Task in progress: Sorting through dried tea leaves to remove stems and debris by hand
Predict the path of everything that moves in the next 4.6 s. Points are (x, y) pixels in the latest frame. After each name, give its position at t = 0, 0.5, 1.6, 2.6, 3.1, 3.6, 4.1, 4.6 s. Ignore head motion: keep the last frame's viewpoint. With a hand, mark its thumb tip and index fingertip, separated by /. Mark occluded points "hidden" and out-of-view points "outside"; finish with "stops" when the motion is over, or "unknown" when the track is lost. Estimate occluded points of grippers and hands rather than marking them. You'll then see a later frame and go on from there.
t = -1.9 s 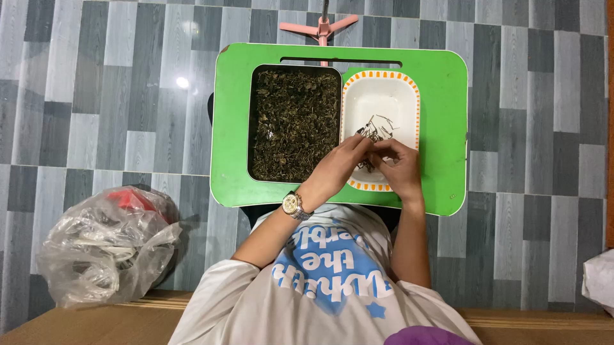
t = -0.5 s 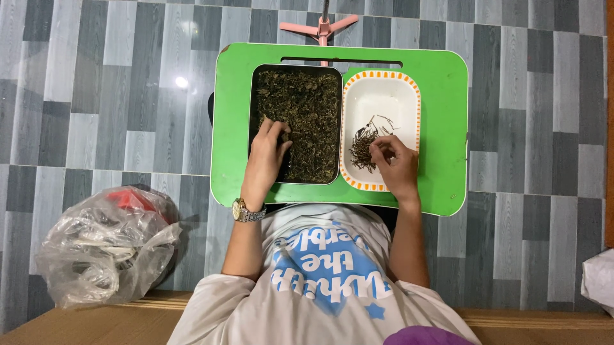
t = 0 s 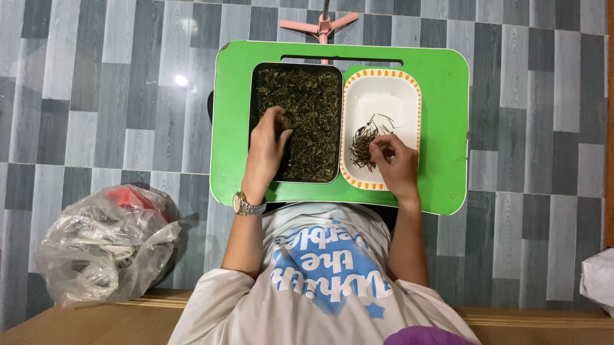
left hand: (291, 132)/(285, 111) (278, 118)/(281, 120) (287, 133)/(284, 135) (307, 136)/(311, 132) (371, 156)/(371, 152) (365, 152)/(368, 152) (363, 153)/(363, 152) (365, 159)/(365, 153)

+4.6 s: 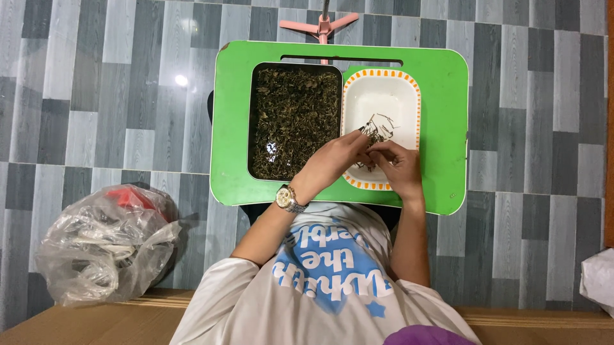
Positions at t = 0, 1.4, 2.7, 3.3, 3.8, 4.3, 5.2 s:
thin tea stem: hidden hidden hidden (309, 148) (373, 136) hidden hidden
left hand: (364, 159)/(364, 153) (297, 147)/(286, 139) (301, 142)/(299, 143) (305, 146)/(304, 149) (286, 142)/(277, 144) (268, 132)/(268, 135) (273, 143)/(277, 144)
right hand: (372, 153)/(369, 150) (375, 143)/(371, 143) (332, 152)/(333, 145) (311, 148)/(313, 150) (370, 136)/(379, 141) (311, 124)/(310, 116) (312, 131)/(316, 131)

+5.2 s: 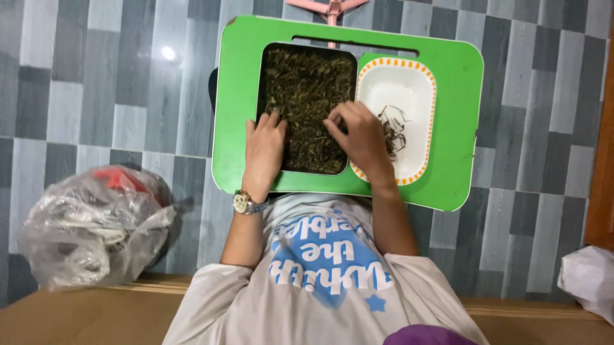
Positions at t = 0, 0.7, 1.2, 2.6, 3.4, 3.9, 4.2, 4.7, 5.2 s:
left hand: (283, 131)/(287, 133) (292, 131)/(293, 132) (316, 143)/(315, 144) (293, 150)/(300, 146) (300, 143)/(299, 136) (297, 141)/(293, 133) (295, 129)/(293, 125) (295, 141)/(286, 141) (296, 155)/(289, 144)
right hand: (326, 122)/(331, 122) (378, 127)/(381, 135) (320, 139)/(321, 138) (316, 158)/(318, 145) (312, 147)/(317, 144) (320, 138)/(323, 141) (330, 133)/(331, 131) (317, 141)/(320, 135) (318, 139)/(322, 135)

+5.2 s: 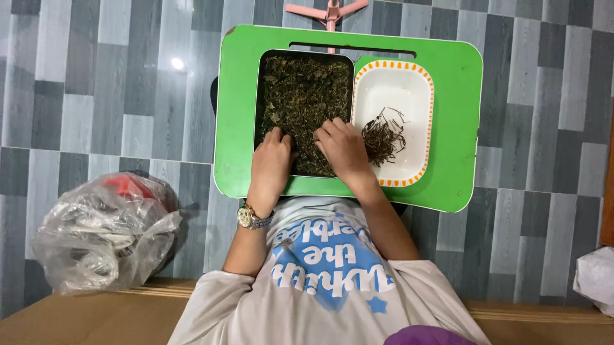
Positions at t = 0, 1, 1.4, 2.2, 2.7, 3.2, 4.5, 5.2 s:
thin tea stem: hidden hidden hidden (311, 145) (378, 128) hidden hidden hidden
thin tea stem: hidden hidden hidden hidden hidden hidden (318, 142) (395, 130)
left hand: (295, 157)/(287, 146) (296, 152)/(291, 150) (298, 149)/(295, 147) (307, 147)/(310, 147) (260, 141)/(261, 144) (272, 138)/(276, 142) (316, 148)/(316, 145) (277, 129)/(270, 135)
right hand: (317, 141)/(320, 137) (314, 141)/(317, 141) (313, 142)/(309, 137) (314, 147)/(314, 144) (381, 129)/(381, 125) (384, 133)/(389, 124) (319, 141)/(320, 142) (394, 128)/(397, 141)

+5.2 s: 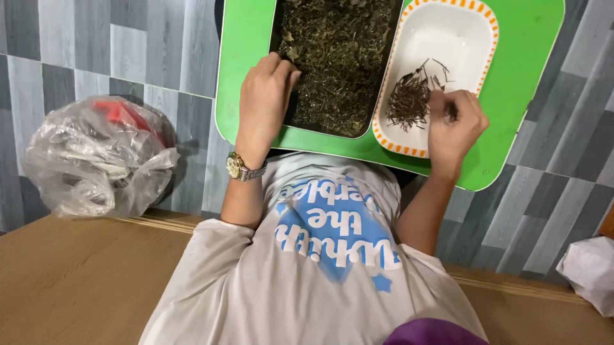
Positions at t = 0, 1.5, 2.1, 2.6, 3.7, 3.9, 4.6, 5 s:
left hand: (297, 72)/(288, 79) (315, 88)/(311, 84) (323, 90)/(322, 91) (332, 101)/(327, 100) (332, 95)/(329, 98) (336, 100)/(332, 103) stops
right hand: (438, 90)/(437, 106) (415, 92)/(414, 104) (353, 96)/(358, 96) (333, 95)/(337, 94) (413, 89)/(418, 95) (417, 88)/(426, 90) (336, 97)/(339, 99) (341, 97)/(343, 100)

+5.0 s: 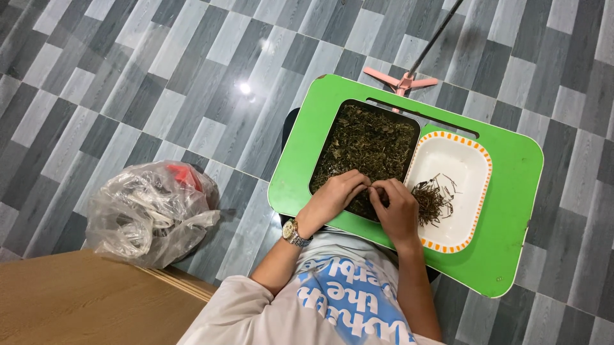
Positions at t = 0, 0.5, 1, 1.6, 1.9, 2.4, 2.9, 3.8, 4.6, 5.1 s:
thin tea stem: (370, 185) (373, 186) (442, 193) hidden hidden hidden hidden hidden hidden hidden
thin tea stem: hidden hidden hidden (375, 190) (376, 191) (382, 195) (443, 196) hidden hidden hidden
left hand: (368, 186)/(367, 189) (368, 188)/(372, 188) (369, 188)/(373, 184) (373, 193)/(380, 187) (374, 193)/(381, 188) (375, 196)/(386, 190) (349, 183)/(360, 168) (358, 174)/(351, 172) stops
right hand: (372, 187)/(373, 189) (375, 188)/(376, 188) (440, 198)/(449, 196) (373, 196)/(376, 189) (377, 195)/(377, 192) (384, 195)/(383, 194) (440, 202)/(443, 200) (363, 183)/(361, 174) (373, 158)/(374, 148) (353, 144)/(360, 139)

